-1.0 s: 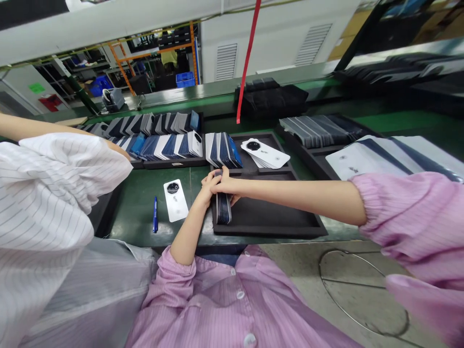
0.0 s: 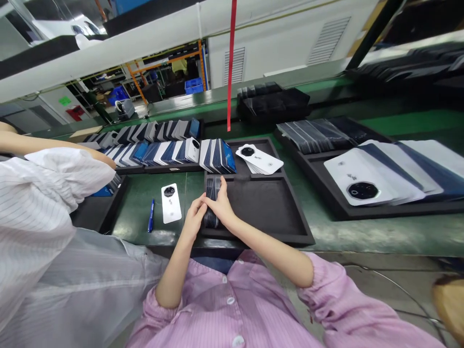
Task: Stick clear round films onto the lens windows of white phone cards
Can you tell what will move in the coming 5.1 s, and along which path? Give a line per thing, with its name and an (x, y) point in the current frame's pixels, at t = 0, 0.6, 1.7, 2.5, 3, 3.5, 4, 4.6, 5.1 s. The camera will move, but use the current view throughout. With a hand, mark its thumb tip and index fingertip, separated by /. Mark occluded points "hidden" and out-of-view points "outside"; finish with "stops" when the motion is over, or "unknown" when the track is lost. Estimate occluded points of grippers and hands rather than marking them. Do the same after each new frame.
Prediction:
stack of white phone cards: (259, 159) (259, 159) (259, 159) (258, 161) (258, 148) (268, 190) (233, 157) (238, 162) (233, 160)
left hand: (204, 202)/(206, 195) (213, 205)/(204, 187) (210, 210)/(201, 191) (231, 167)/(225, 150) (243, 160)/(237, 141) (266, 207)/(289, 175) (241, 156)/(247, 144) (240, 169)/(255, 148) unknown
right hand: (204, 198)/(222, 177) (211, 193)/(220, 181) (223, 203)/(224, 192) (246, 158)/(251, 152) (246, 152)/(252, 139) (251, 211)/(247, 191) (223, 179)/(248, 133) (236, 183)/(247, 133) unknown

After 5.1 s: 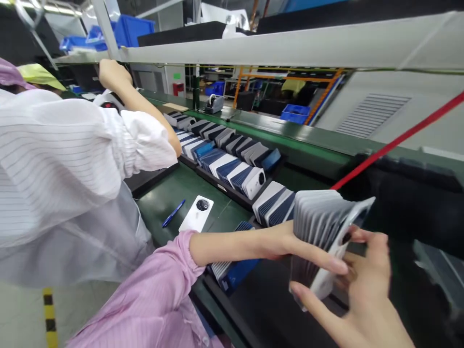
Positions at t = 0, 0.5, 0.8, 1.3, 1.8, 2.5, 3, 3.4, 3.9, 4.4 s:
stack of white phone cards: (336, 251) (323, 240) (355, 280) (376, 306) (405, 302) (404, 301) (400, 302) (399, 303) (411, 305) (409, 310)
clear round film: hidden hidden hidden (425, 310) hidden outside outside outside outside outside

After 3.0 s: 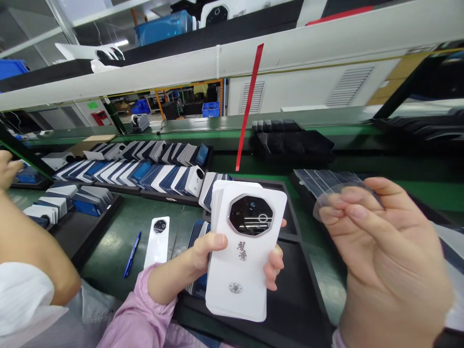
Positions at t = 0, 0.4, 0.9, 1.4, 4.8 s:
stack of white phone cards: (241, 249) (242, 250) (244, 248) (248, 250) (253, 260)
clear round film: (333, 204) (323, 210) (325, 213) (299, 269) (326, 227)
left hand: (225, 237)/(280, 226) (227, 237)/(284, 228) (230, 240)/(282, 244) (250, 242)/(278, 255) (240, 231)/(288, 246)
right hand: (336, 205)/(367, 185) (336, 203)/(365, 185) (339, 203)/(364, 184) (302, 243)/(290, 210) (341, 220)/(412, 189)

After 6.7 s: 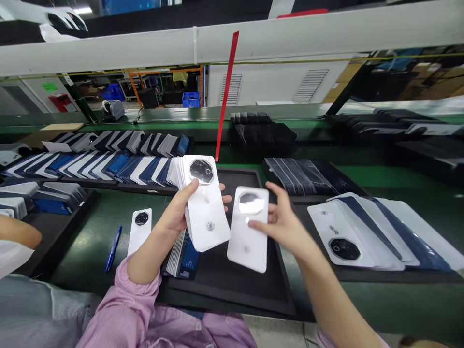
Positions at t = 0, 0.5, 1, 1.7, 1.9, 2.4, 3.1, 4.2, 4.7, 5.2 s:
stack of white phone cards: (204, 203) (224, 220) (231, 237) (233, 239) (235, 238) (229, 238) (228, 239) (237, 241) (235, 239) (222, 244)
white phone card: (249, 228) (255, 271) stops
clear round film: hidden hidden hidden (259, 226) (252, 214) (316, 184) (305, 186) (258, 214) (252, 210) hidden
left hand: (202, 178)/(220, 182) (209, 193)/(248, 213) (251, 236)/(259, 229) (256, 250)/(259, 223) (237, 228)/(256, 230) (201, 219)/(260, 235) (198, 218)/(261, 234) (230, 211)/(262, 223) (228, 209)/(258, 220) (242, 226)/(252, 217)
right hand: (245, 219)/(260, 188) (257, 213)/(257, 201) (262, 209)/(262, 214) (273, 213)/(269, 222) (268, 219)/(266, 232) (325, 185)/(340, 189) (311, 191)/(329, 184) (271, 203)/(284, 179) (264, 201)/(277, 179) (250, 216)/(266, 197)

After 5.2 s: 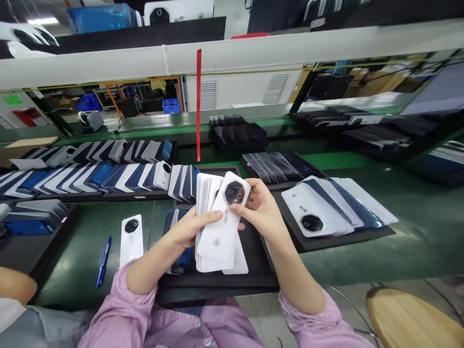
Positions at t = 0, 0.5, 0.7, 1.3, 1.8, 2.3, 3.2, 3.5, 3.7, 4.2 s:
stack of white phone cards: (209, 232) (197, 210) (199, 213) (214, 225) (212, 223) (211, 217) (211, 221) stops
white phone card: (223, 217) (227, 246) (237, 249) stops
clear round film: hidden hidden hidden (230, 206) (243, 203) (261, 173) (257, 173) stops
left hand: (223, 212)/(232, 206) (200, 189)/(214, 192) (200, 188)/(219, 194) (224, 208)/(235, 216) (197, 195)/(235, 211) (194, 198)/(233, 206) (191, 200)/(235, 211) (190, 201)/(235, 210) (191, 202)/(235, 209) (191, 205)/(233, 209)
right hand: (230, 204)/(243, 187) (227, 232)/(230, 217) (225, 223)/(230, 201) (232, 197)/(236, 198) (249, 208)/(253, 217) (270, 174)/(288, 164) (267, 176)/(284, 165) (266, 175)/(284, 165) (265, 176)/(283, 166) (262, 177)/(280, 166)

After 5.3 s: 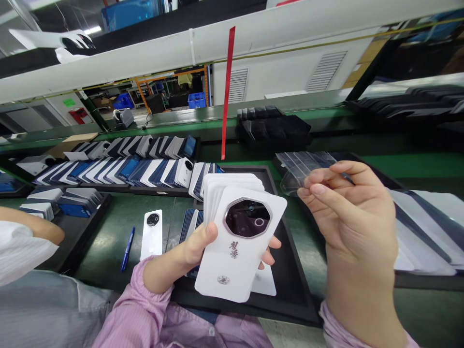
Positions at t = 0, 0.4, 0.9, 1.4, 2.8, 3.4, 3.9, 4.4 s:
stack of white phone cards: (235, 241) (234, 235) (228, 226) (237, 237) (236, 253) (237, 254) stops
clear round film: (293, 182) (294, 184) (286, 194) (260, 215) hidden hidden hidden hidden
red tape strip: (227, 93) (227, 93) (227, 93) (227, 93) (231, 102) (230, 99) (233, 98) hidden
left hand: (210, 223)/(265, 228) (212, 213)/(263, 221) (220, 196)/(254, 211) (240, 212)/(266, 226) (237, 228)/(269, 240) (238, 230)/(269, 244) (238, 231)/(272, 241) (242, 236)/(274, 247)
right hand: (305, 188)/(332, 175) (311, 183)/(333, 173) (295, 187)/(309, 172) (266, 211)/(271, 191) (226, 145)/(224, 147) (224, 143)/(223, 145) (222, 136)/(221, 138) unknown

